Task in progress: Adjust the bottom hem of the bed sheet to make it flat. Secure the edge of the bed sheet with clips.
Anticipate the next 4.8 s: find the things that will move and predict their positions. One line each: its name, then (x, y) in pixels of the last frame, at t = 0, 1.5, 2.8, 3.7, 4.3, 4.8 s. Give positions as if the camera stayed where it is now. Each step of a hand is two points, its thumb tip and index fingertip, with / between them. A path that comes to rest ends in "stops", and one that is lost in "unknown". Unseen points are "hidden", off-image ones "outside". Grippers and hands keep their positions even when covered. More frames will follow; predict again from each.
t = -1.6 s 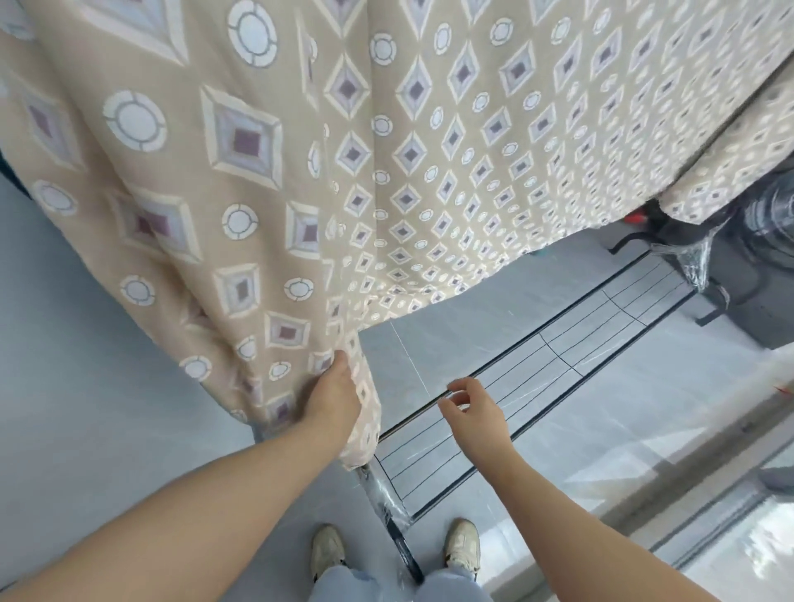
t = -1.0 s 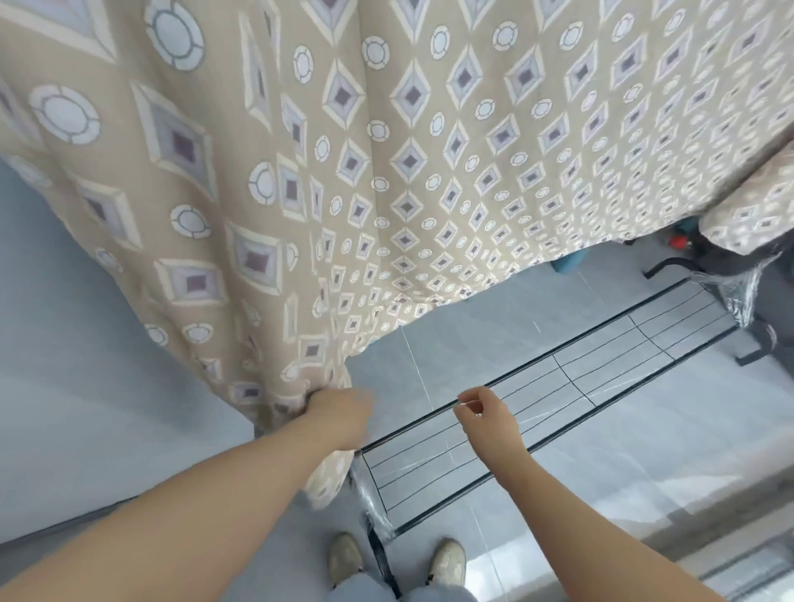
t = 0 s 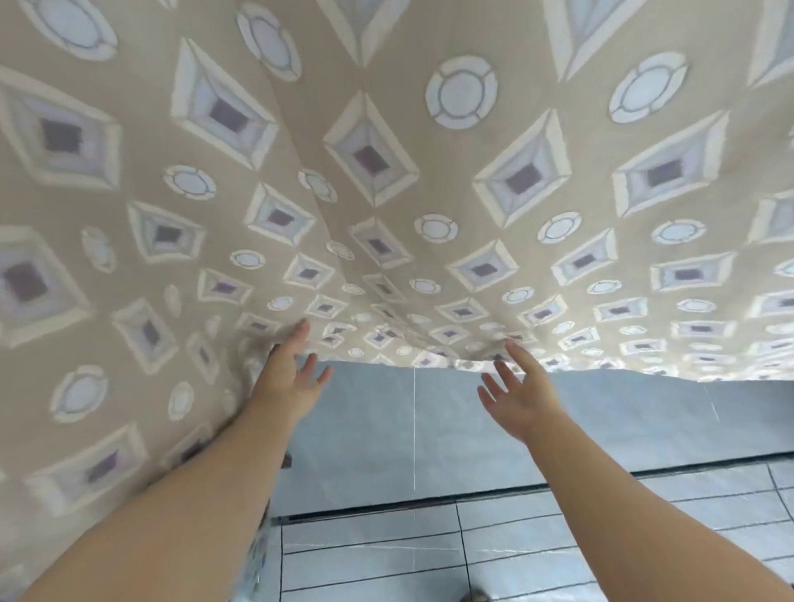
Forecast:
beige patterned bed sheet: (397, 199) outside stops
left hand: (314, 322)/(307, 322) (677, 381)/(676, 382) outside unknown
right hand: (496, 341)/(498, 340) outside outside unknown

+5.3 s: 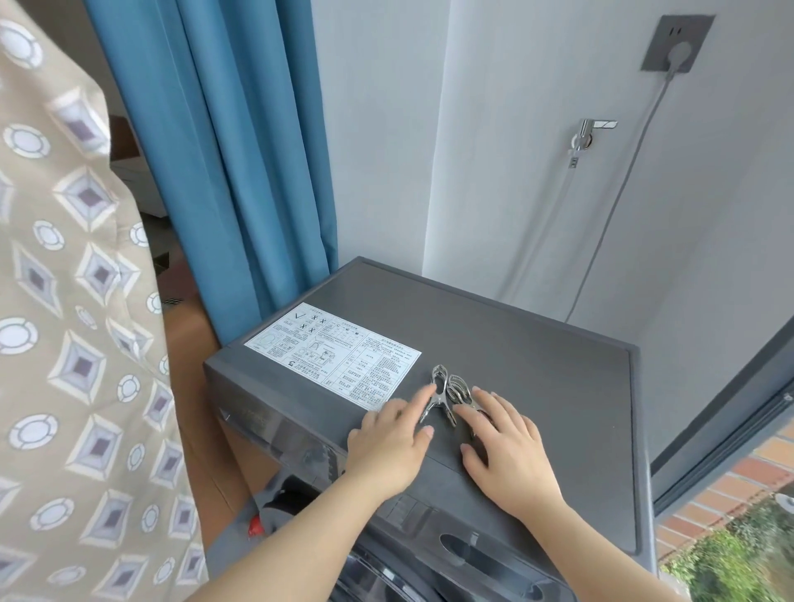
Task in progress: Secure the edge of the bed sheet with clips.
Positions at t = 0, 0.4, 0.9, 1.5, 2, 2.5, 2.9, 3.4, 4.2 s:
beige patterned bed sheet: (81, 341) (81, 341) (81, 341) (81, 341) (81, 341) (81, 341) outside outside hidden
metal clip: (439, 393) (433, 391) (433, 388) (414, 386) (262, 278) outside hidden outside hidden
metal clip: (464, 397) (462, 408) (466, 409) (472, 405) (324, 297) outside outside outside hidden
left hand: (428, 417)/(434, 378) (439, 412)/(409, 401) (454, 419)/(410, 388) (418, 409)/(399, 389) (252, 277)/(245, 266) outside unknown
right hand: (467, 447)/(454, 415) (482, 445)/(472, 431) (477, 439)/(486, 440) (481, 421)/(497, 413) (335, 296)/(354, 269) outside outside outside outside

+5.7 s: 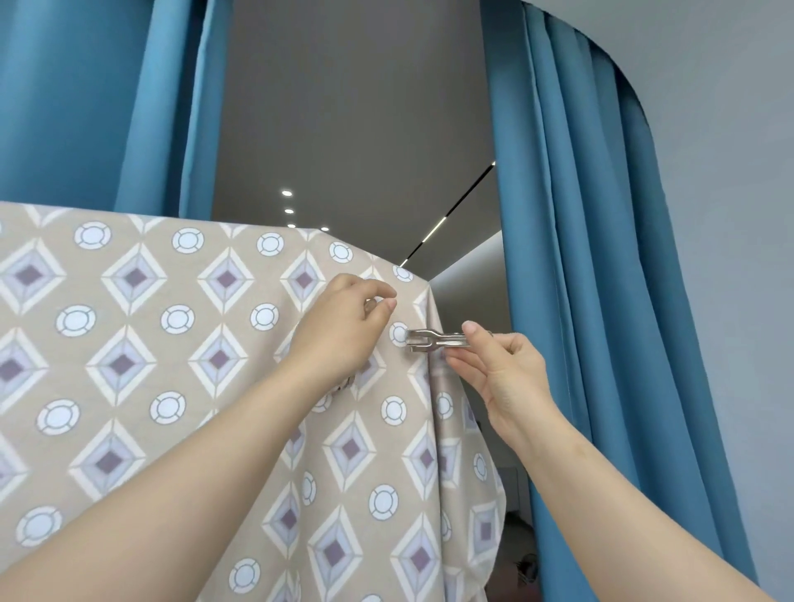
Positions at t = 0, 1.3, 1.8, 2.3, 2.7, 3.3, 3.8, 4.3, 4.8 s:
beige patterned bed sheet: (236, 397) (238, 373) outside stops
metal clip: (354, 348) (324, 310) (314, 356) outside outside hidden hidden hidden hidden
metal clip: (437, 339) (416, 295) (423, 300) (423, 300) hidden hidden hidden hidden hidden
left hand: (391, 291)/(399, 288) (357, 239)/(376, 242) (310, 290)/(328, 292) (214, 519)/(235, 522) outside unknown
right hand: (464, 319)/(483, 335) (435, 285)/(413, 306) (448, 341)/(452, 333) outside outside unknown

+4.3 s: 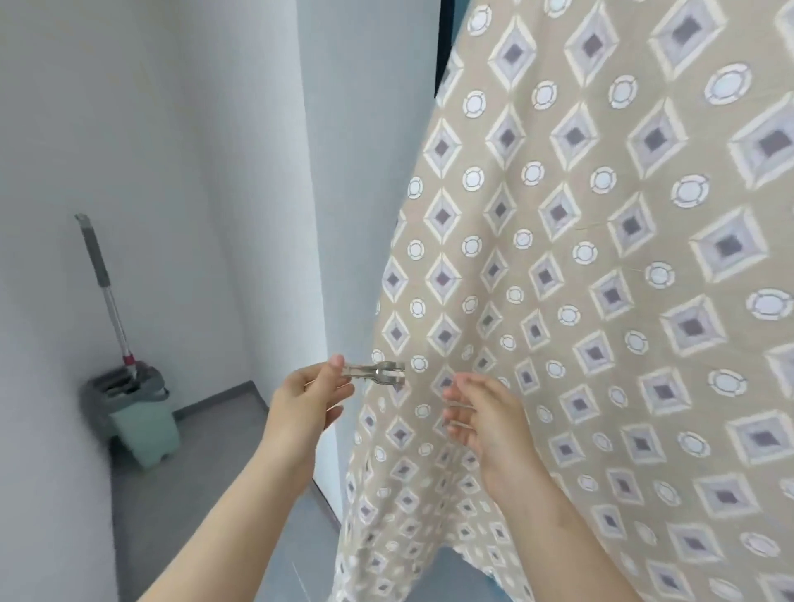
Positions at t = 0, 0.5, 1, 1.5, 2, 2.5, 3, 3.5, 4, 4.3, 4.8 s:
beige patterned bed sheet: (595, 298) (595, 298) (595, 298) (427, 55) (490, 51) (454, 43) (454, 43) (454, 43) (582, 11) (588, 19) (594, 26)
metal clip: (372, 372) (347, 231) (376, 139) (452, 118) (481, 114) (483, 83) outside outside outside outside outside
left hand: (338, 354)/(345, 368) (321, 209)/(324, 222) (378, 122)/(383, 106) (486, 95)/(481, 107) (514, 89)/(514, 98) (504, 62)/(502, 69) outside outside outside outside outside
right hand: (453, 378)/(449, 379) (443, 222)/(437, 218) (467, 111)/(454, 112) (505, 77)/(489, 81) (514, 56)/(500, 64) (516, 55)/(503, 62) outside outside outside outside outside

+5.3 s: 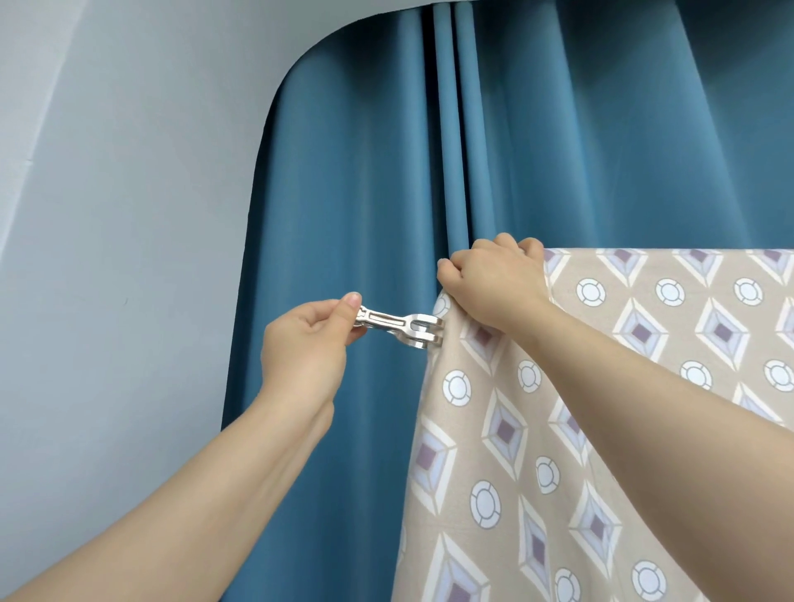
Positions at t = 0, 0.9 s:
beige patterned bed sheet: (602, 422) (643, 448)
metal clip: (398, 324) (418, 322)
left hand: (357, 289)/(364, 301) (406, 296)/(374, 264)
right hand: (454, 247)/(466, 286) (458, 282)/(442, 265)

